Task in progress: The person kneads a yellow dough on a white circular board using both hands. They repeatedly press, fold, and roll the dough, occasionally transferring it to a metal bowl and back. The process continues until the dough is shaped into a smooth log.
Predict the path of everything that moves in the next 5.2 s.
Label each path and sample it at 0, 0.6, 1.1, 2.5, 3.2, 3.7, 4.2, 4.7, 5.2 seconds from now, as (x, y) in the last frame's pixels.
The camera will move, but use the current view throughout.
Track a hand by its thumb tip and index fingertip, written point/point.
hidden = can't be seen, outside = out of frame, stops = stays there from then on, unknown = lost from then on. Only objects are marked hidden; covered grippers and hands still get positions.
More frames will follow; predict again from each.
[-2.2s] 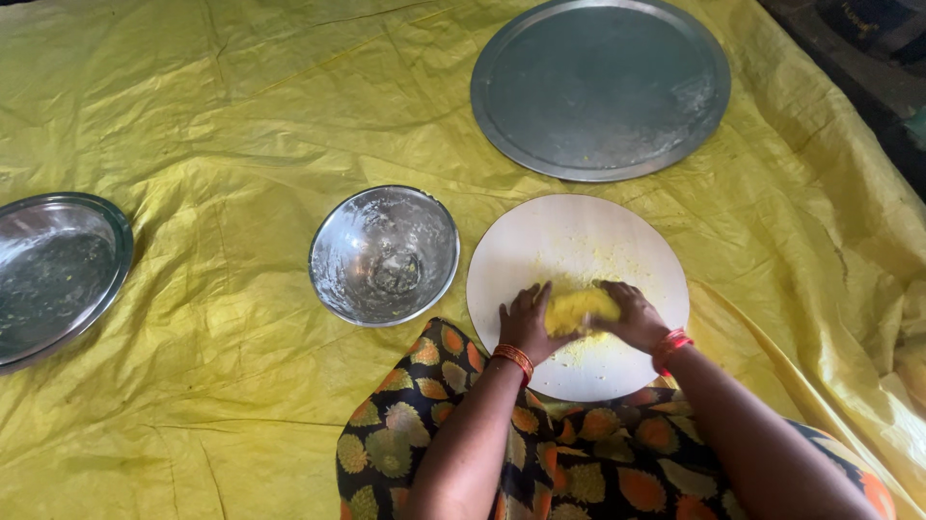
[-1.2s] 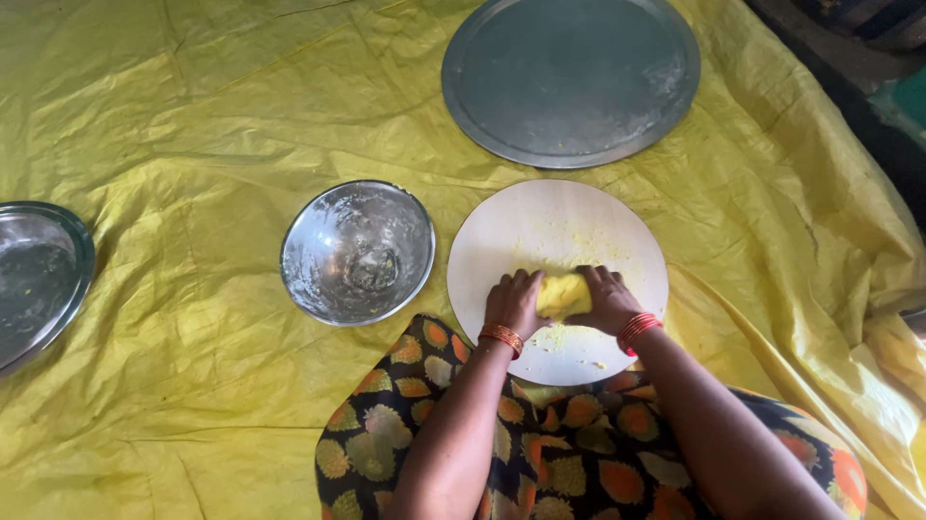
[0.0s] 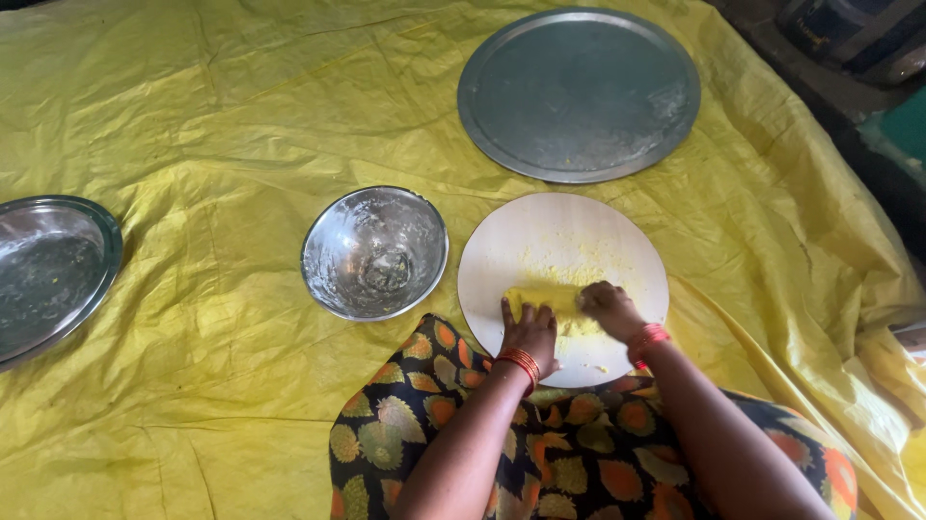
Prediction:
yellow dough: (553, 305) (565, 297) (565, 310) (575, 289) (566, 285) (565, 310) (554, 292) (579, 350) (566, 301)
left hand: (561, 368)/(550, 319) (533, 265)/(496, 245) (553, 276)/(532, 288) (575, 310)/(547, 269) (557, 326)/(542, 273) (568, 361)/(551, 283) (490, 278)/(452, 261) (471, 292)/(461, 299) (477, 278)/(472, 307)
right hand: (584, 304)/(581, 301) (604, 272)/(603, 270) (581, 279)/(583, 284) (581, 316)/(595, 271) (613, 337)/(592, 278) (563, 327)/(569, 284) (560, 323)/(571, 275) (605, 376)/(585, 321) (574, 328)/(584, 279)

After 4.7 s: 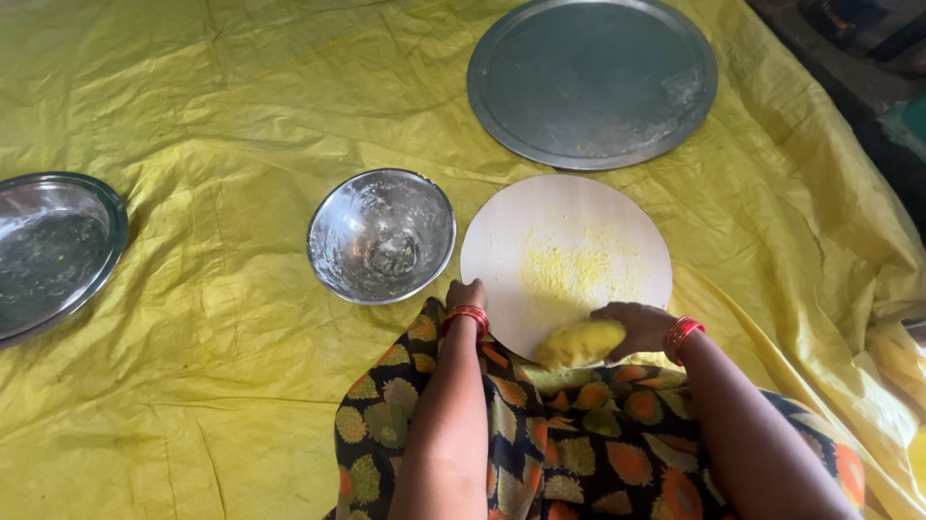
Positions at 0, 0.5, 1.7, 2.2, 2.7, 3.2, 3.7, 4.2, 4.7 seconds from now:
yellow dough: (582, 342) (570, 294) (644, 226) (604, 226) (580, 254) (559, 315) (567, 335) (586, 288) (640, 267)
left hand: (476, 283)/(465, 290) (482, 269)/(476, 298) (554, 328)/(514, 284) (576, 354)/(555, 313) (541, 327)/(511, 314) (530, 300)/(504, 296) (534, 305)/(508, 302) (538, 327)/(511, 325) (576, 384)/(558, 377)
right hand: (607, 368)/(589, 315) (577, 320)/(588, 273) (633, 256)/(676, 228) (602, 260)/(634, 221) (582, 288)/(604, 245) (566, 344)/(565, 290) (592, 375)/(577, 307) (591, 316)/(597, 267) (629, 287)/(665, 250)

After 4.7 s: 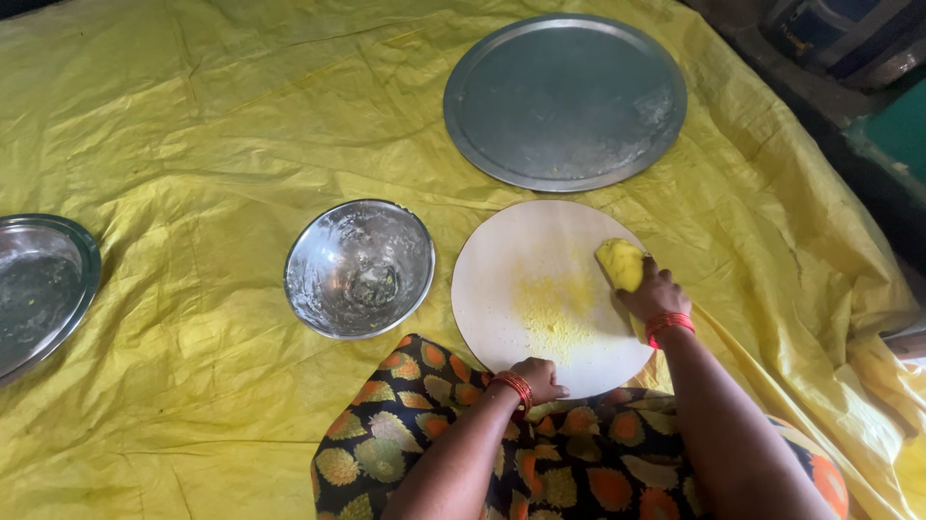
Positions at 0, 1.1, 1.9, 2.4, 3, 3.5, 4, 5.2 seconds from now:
yellow dough: (625, 273) (553, 310) (563, 289) (555, 297) (556, 297) (546, 281) (562, 287) (568, 308)
left hand: (567, 394)/(548, 388) (508, 290)/(469, 271) (477, 270)/(442, 262) (488, 276)/(451, 263) (530, 310)/(499, 272) (537, 303)/(506, 267) (540, 310)/(512, 266) (483, 323)/(474, 307)
right hand: (615, 293)/(649, 255) (549, 340)/(541, 287) (564, 335)/(542, 279) (617, 257)/(624, 258) (579, 282)/(587, 261) (545, 268)/(570, 262) (559, 304)/(581, 263) (526, 353)/(550, 306)

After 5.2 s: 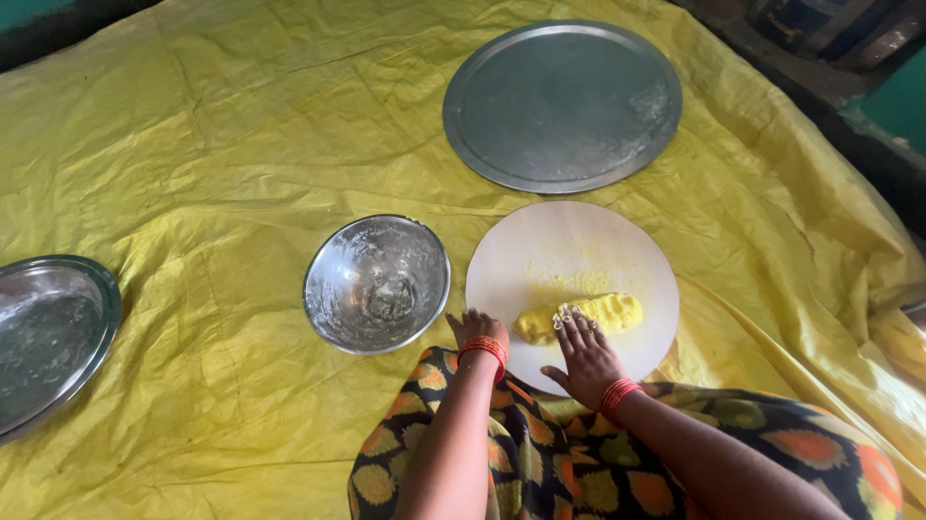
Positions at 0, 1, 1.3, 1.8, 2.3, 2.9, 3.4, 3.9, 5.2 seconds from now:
yellow dough: (579, 318) (566, 309) (575, 332) (578, 323) (566, 327) (572, 312) (566, 317) (559, 318) (381, 268)
left hand: (496, 339)/(485, 323) (505, 364)/(499, 344) (500, 355)/(494, 347) (511, 297)/(479, 286) (567, 326)/(541, 300) (569, 326)/(547, 297) (534, 305)/(515, 287) (556, 346)/(531, 296) (403, 258)/(368, 263)
right hand: (541, 366)/(561, 317) (527, 349)/(546, 295) (536, 385)/(555, 338) (684, 259)/(662, 263) (578, 314)/(583, 311) (585, 317)/(591, 295) (640, 279)/(627, 281) (570, 328)/(591, 297) (585, 361)/(579, 327)

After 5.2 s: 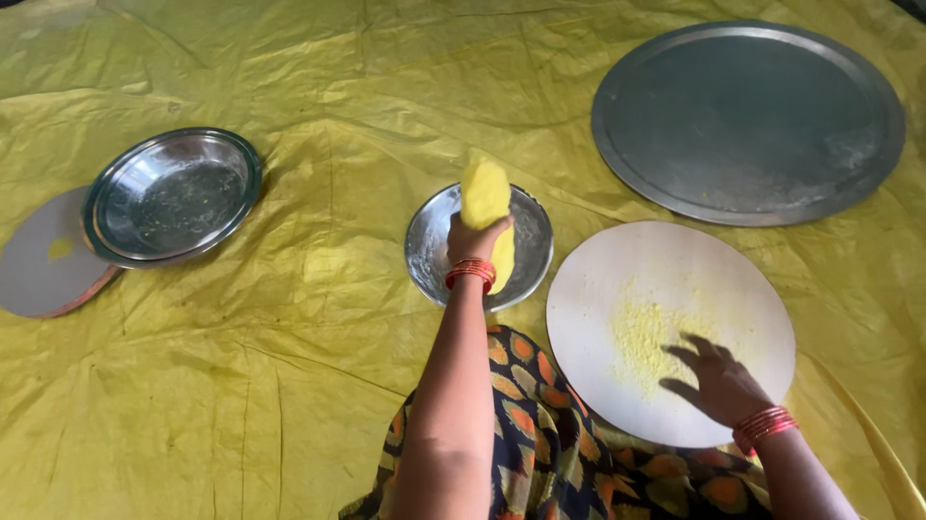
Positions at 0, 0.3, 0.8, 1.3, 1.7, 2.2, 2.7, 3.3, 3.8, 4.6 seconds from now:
yellow dough: (488, 221) (489, 236) (506, 234) stops
small steel mixing bowl: (479, 247) (479, 247) (479, 247) (505, 253) (507, 250) (497, 224) stops
large round metal tray: (748, 123) (748, 123) (748, 123) (748, 123) (748, 123) (748, 123) (733, 91) (734, 127) (736, 127) (741, 119)
left hand: (512, 218)/(477, 213) (512, 229)/(477, 235) (427, 244)/(392, 238) (438, 275)/(426, 251) (451, 274)/(417, 241) (630, 409)/(617, 372) (649, 404)/(652, 375) (650, 407)/(652, 375) (647, 401)/(653, 369) (608, 394)/(612, 367)
right hand: (661, 384)/(666, 348) (665, 391)/(666, 358) (672, 382)/(674, 354) (664, 384)/(671, 360) (667, 375)/(677, 356) (769, 256)/(754, 262) (774, 199)/(756, 204) (801, 230)/(833, 239) (694, 225)/(715, 223) (628, 388)/(646, 357)

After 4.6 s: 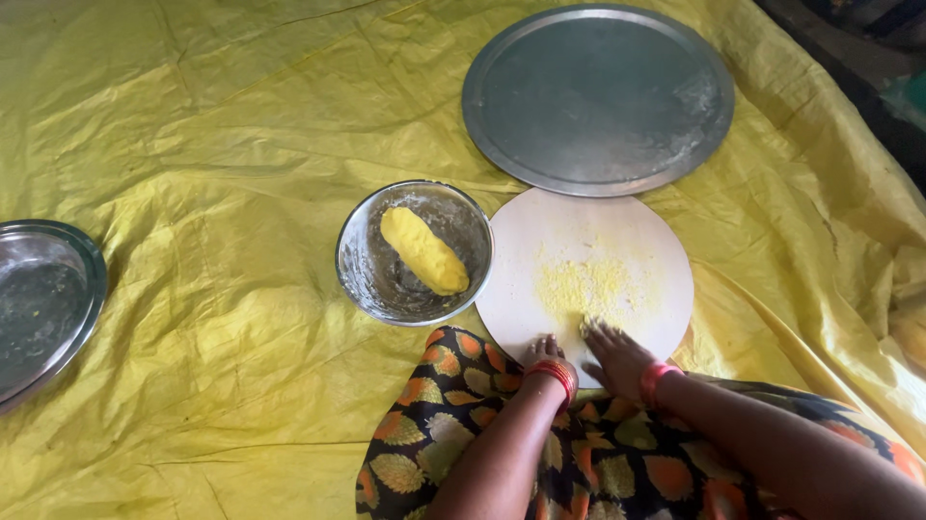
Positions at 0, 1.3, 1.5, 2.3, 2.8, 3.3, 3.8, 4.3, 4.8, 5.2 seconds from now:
left hand: (564, 373)/(559, 347) (570, 372)/(560, 351) (562, 369)/(558, 348) (569, 370)/(566, 331) (556, 369)/(555, 341) (560, 372)/(563, 338) (600, 360)/(578, 319) (590, 291)/(568, 251) (585, 324)/(560, 284) (593, 346)/(564, 310)
right hand: (582, 364)/(587, 329) (577, 356)/(583, 320) (565, 309)/(577, 271) (567, 340)/(581, 311) (574, 263)/(595, 237) (608, 338)/(599, 317) (594, 310)/(615, 281) (591, 314)/(609, 285) stops

